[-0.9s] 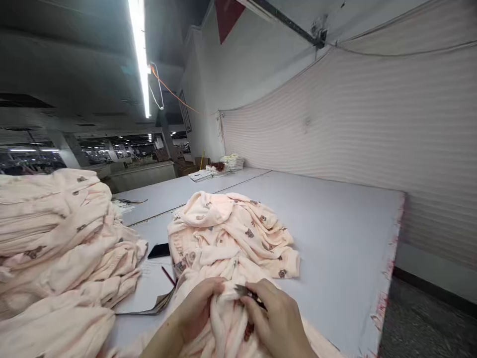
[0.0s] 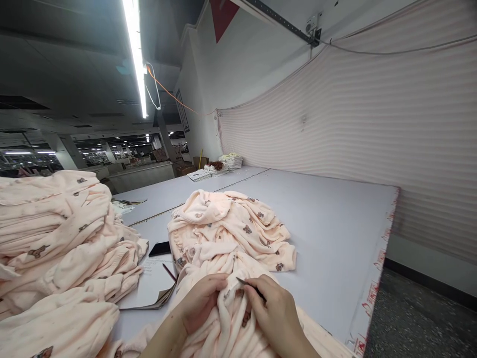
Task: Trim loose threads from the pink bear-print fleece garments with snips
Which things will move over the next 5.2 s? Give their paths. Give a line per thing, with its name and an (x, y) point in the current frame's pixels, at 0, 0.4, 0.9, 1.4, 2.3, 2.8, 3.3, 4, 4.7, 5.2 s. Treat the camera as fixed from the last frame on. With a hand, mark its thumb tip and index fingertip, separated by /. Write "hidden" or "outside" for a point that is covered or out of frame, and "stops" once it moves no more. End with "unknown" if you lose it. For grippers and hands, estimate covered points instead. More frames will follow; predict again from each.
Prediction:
black thread snips: (251, 288) (254, 287) (248, 299) (276, 290) (277, 328) (267, 327) (269, 318) (274, 306) (275, 310) (306, 300)
pink bear-print fleece garment: (231, 310) (232, 316) (230, 318) (239, 330) (247, 325) (241, 323) (239, 321) (242, 322) (245, 328) (261, 337)
left hand: (230, 287)/(236, 287) (233, 279)/(236, 284) (235, 278)/(236, 281) (222, 263)/(227, 256) (252, 300)/(254, 298) (244, 298)/(247, 278) (241, 296)/(245, 304) (244, 294)/(249, 300) (251, 303)/(252, 310) (261, 294)/(262, 302)
right hand: (249, 286)/(244, 287) (251, 290)/(246, 286) (248, 301)/(243, 290) (271, 288)/(265, 285) (272, 325)/(271, 328) (262, 334)/(263, 326) (263, 321)/(259, 307) (267, 307)/(261, 306) (269, 307)/(263, 306) (306, 301)/(301, 312)

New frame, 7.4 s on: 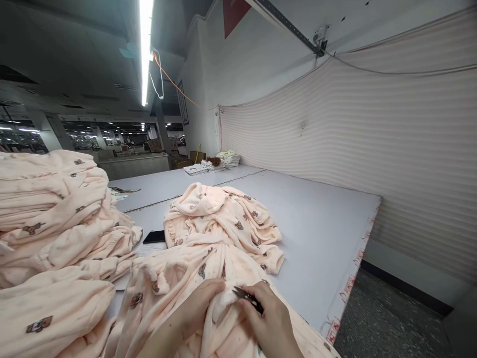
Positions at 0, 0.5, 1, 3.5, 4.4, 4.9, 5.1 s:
black thread snips: (248, 297) (251, 300) (252, 280) (274, 285) outside (259, 321) (262, 299)
pink bear-print fleece garment: (215, 303) (215, 309) (219, 304) (233, 301) (226, 315) (223, 307) (221, 302)
left hand: (226, 285)/(230, 293) (232, 288)/(237, 295) (230, 281)/(230, 292) (232, 269)/(237, 264) outside (240, 336)/(231, 328) (219, 343)/(223, 337)
right hand: (245, 299)/(240, 294) (243, 298)/(240, 294) (246, 281)/(247, 286) (263, 283)/(262, 289) outside (255, 326)/(261, 339) (261, 305)/(257, 303)

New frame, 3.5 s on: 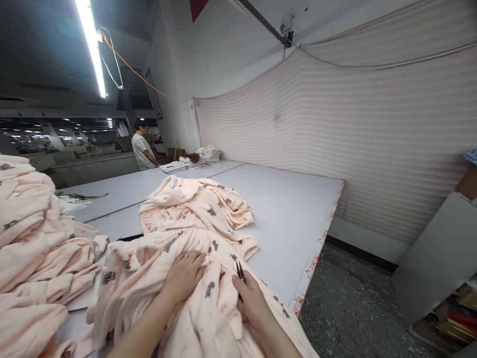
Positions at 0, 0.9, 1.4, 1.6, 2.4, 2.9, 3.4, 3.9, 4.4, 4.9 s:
black thread snips: (241, 273) outside (220, 312) (228, 290) (197, 320) (205, 299) (197, 305) (205, 298) (205, 354) (236, 266)
pink bear-print fleece garment: (201, 296) (194, 312) (186, 306) (185, 301) (178, 299) (178, 296) (176, 290) (181, 290) (193, 291) (189, 296)
left hand: (202, 265)/(208, 259) outside (203, 330)/(196, 324) (180, 343)/(185, 336) (172, 356)/outside (174, 337)/(175, 335) (169, 321)/(172, 310) (178, 313)/(178, 304) (176, 286)/(177, 269) (196, 267)/(194, 262)
right hand: (229, 274)/(230, 280) outside (216, 318)/(222, 329) (227, 295)/(224, 295) (200, 324)/(193, 319) (212, 302)/(204, 299) (195, 309)/(186, 306) (202, 302)/(192, 296) (220, 346)/(208, 348) (225, 265)/(221, 264)

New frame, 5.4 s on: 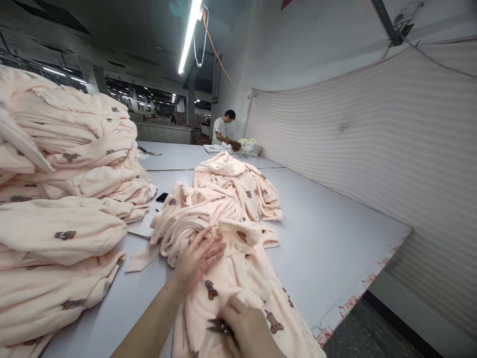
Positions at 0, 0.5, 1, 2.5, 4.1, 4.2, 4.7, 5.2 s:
black thread snips: (221, 327) (243, 298) (236, 283) (238, 281) (275, 286) (260, 297) (241, 309) (244, 309)
pink bear-print fleece garment: (227, 266) (218, 269) (217, 267) (221, 258) (223, 264) stops
left hand: (211, 238)/(210, 232) (210, 317)/(207, 292) (208, 290)/(217, 285) (220, 275)/(225, 259) (221, 283)/(224, 281) (227, 290)/(228, 284) (208, 308)/(216, 319) unknown
right hand: (229, 332)/(215, 325) (244, 299)/(237, 297) (243, 286)/(234, 280) (239, 279)/(232, 271) (265, 281)/(259, 270) (260, 294)/(248, 273) (242, 314)/(233, 302) (238, 310)/(232, 303)

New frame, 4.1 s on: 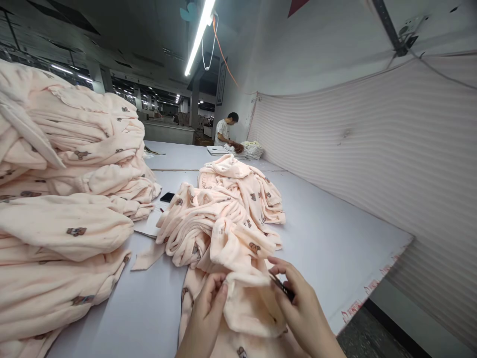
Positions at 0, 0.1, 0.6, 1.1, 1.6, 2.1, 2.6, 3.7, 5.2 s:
black thread snips: (282, 287) (268, 298) (249, 309) (251, 309) (254, 304) (257, 309) (256, 307) (260, 286) (248, 289)
left hand: (230, 283)/(232, 281) (236, 290)/(235, 284) (216, 307)/(224, 318) unknown
right hand: (273, 282)/(267, 272) (268, 295)/(256, 274) (250, 315)/(241, 303) (246, 310)/(240, 303) (250, 307)/(243, 300) (251, 311)/(245, 298) (248, 305)/(242, 304) (261, 287)/(252, 279) (247, 295)/(239, 291)

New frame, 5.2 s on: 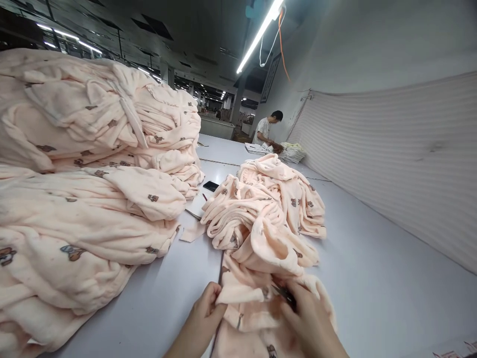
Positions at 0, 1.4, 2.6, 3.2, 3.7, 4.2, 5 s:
black thread snips: (285, 295) (247, 296) (253, 281) (257, 297) (266, 297) (285, 346) (271, 337)
pink bear-print fleece garment: (262, 263) (265, 260) (264, 258) (264, 260) (265, 261) (267, 278) (269, 278)
left hand: (224, 301)/(224, 304) (236, 294)/(238, 285) (234, 272)/(248, 269) (217, 268)/(248, 268) (220, 270)/(254, 276) (257, 268)/(258, 265) (242, 329)/(245, 324)
right hand: (283, 300)/(274, 293) (254, 299)/(246, 288) (256, 282)/(250, 278) (257, 297)/(252, 287) (262, 299)/(257, 288) (259, 338)/(260, 347) (278, 347)/(269, 338)

